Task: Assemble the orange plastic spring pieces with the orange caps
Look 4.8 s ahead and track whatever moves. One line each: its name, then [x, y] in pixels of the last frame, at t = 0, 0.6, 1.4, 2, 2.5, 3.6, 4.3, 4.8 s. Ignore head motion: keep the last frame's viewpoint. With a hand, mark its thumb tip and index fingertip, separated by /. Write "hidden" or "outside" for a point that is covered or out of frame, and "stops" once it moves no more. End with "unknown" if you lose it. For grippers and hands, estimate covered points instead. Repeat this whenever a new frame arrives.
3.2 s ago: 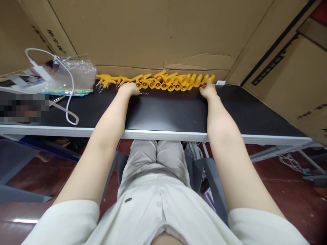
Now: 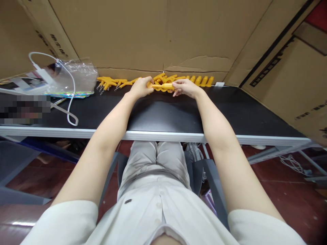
orange T-handle corkscrew: [151, 85] [150, 83] [152, 84] [151, 84] [152, 84] [152, 85] [152, 85] [167, 73]
orange plastic cap: [168, 86] [168, 83] [169, 84] [169, 84] [169, 84] [169, 85] [169, 84] [184, 72]
left hand: [150, 90]/[152, 85] [150, 88]/[152, 82] [152, 89]/[155, 83] [153, 88]/[155, 83] [155, 89]/[154, 83] [155, 90]/[154, 84] [155, 91]/[155, 84] [156, 89]/[155, 71]
right hand: [167, 84]/[170, 86] [168, 70]/[169, 87] [172, 68]/[170, 89] [167, 71]/[170, 87] [170, 70]/[170, 91] [166, 73]/[172, 88] [167, 70]/[171, 88] [187, 57]/[183, 70]

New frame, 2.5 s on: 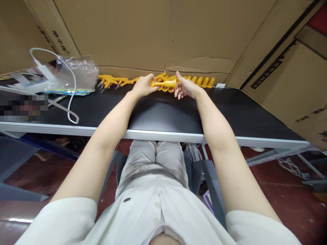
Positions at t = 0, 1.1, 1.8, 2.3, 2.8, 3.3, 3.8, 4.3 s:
orange T-handle corkscrew: [153, 84] [153, 85] [153, 85] [168, 73] [170, 64] [162, 77] [163, 75] [165, 76]
orange plastic cap: [170, 84] [170, 85] [170, 84] [185, 73] [179, 69] [165, 80] stops
left hand: [156, 89]/[156, 83] [156, 90]/[155, 84] [156, 90]/[156, 84] [157, 88]/[156, 71] [150, 89]/[151, 85] [147, 89]/[149, 87] [148, 90]/[149, 89] [148, 91]/[149, 90]
right hand: [172, 70]/[170, 91] [168, 73]/[173, 88] [169, 70]/[172, 88] [189, 57]/[185, 70] [172, 70]/[175, 64] [160, 85]/[157, 78] [159, 85]/[157, 78] [198, 78]/[197, 71]

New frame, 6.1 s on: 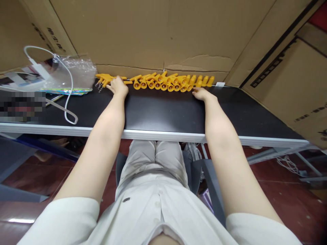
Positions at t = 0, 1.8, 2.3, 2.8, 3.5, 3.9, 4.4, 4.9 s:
orange T-handle corkscrew: [125, 82] [130, 83] [132, 82] [137, 80] [142, 85] [142, 85] [148, 83] [149, 82]
orange plastic cap: [199, 82] [199, 82] [199, 82] [184, 71] [165, 87] [164, 86] [164, 83] [164, 82]
left hand: [126, 83]/[124, 81] [136, 85]/[137, 85] [136, 84]/[136, 81] [139, 81]/[139, 79] [142, 88]/[143, 84] [141, 88]/[141, 83] [149, 87]/[150, 84] [149, 88]/[149, 79]
right hand: [192, 94]/[190, 89] [192, 94]/[190, 89] [194, 91]/[193, 87] [181, 78]/[184, 69] [166, 94]/[166, 85] [166, 94]/[165, 86] [161, 80]/[167, 85] [161, 76]/[169, 86]

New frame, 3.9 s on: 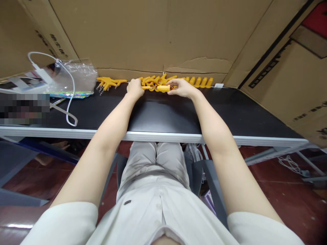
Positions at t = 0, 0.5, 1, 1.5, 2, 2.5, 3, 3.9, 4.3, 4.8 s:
orange T-handle corkscrew: [142, 87] [148, 86] [149, 84] stops
left hand: [141, 91]/[141, 86] [149, 89]/[150, 86] [149, 90]/[149, 81] [151, 89]/[151, 80] [151, 90]/[153, 79] [152, 89]/[152, 80] [151, 89]/[153, 82] [150, 90]/[152, 82] [151, 89]/[152, 81] [150, 88]/[151, 79]
right hand: [166, 96]/[165, 88] [161, 82]/[167, 87] [161, 78]/[168, 88] [162, 75]/[166, 90] [165, 71]/[166, 88] [161, 81]/[169, 84] [166, 70]/[167, 89] [163, 83]/[169, 88] [162, 77]/[170, 88] [164, 72]/[168, 86]

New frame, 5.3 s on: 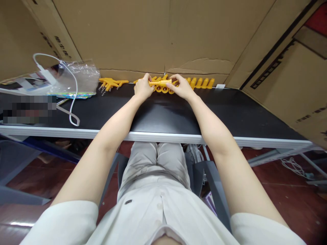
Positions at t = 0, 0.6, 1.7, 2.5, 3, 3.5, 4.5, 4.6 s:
orange T-handle corkscrew: [150, 83] [151, 84] [154, 83] [155, 82] [178, 67] [180, 69] [184, 79] [184, 79]
orange plastic cap: [166, 83] [166, 85] [168, 87] [170, 87] [192, 74] [184, 78] [189, 85] [190, 85]
left hand: [151, 88]/[152, 81] [152, 88]/[153, 80] [153, 88]/[157, 80] [155, 89]/[158, 78] [157, 92]/[158, 76] [157, 93]/[159, 78] [157, 93]/[160, 81] [157, 94]/[160, 81]
right hand: [161, 82]/[167, 82] [167, 88]/[165, 85] [163, 90]/[169, 90] [170, 83]/[169, 84] [195, 68]/[191, 72] [176, 78]/[178, 73] [184, 89]/[187, 79] [183, 88]/[188, 80]

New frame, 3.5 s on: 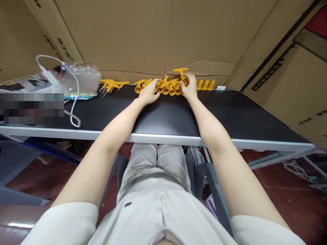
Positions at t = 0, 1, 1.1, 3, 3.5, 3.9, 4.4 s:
orange T-handle corkscrew: [181, 71] [184, 81] stops
orange plastic cap: [185, 80] [189, 86] stops
left hand: [158, 94]/[160, 80] [158, 95]/[161, 83] [158, 95]/[161, 83] [128, 94]/[120, 88] [136, 93]/[133, 85] [130, 86]/[129, 79] [122, 74]/[123, 69]
right hand: [176, 80]/[178, 75] [184, 90]/[188, 81] [184, 90]/[189, 82] unknown

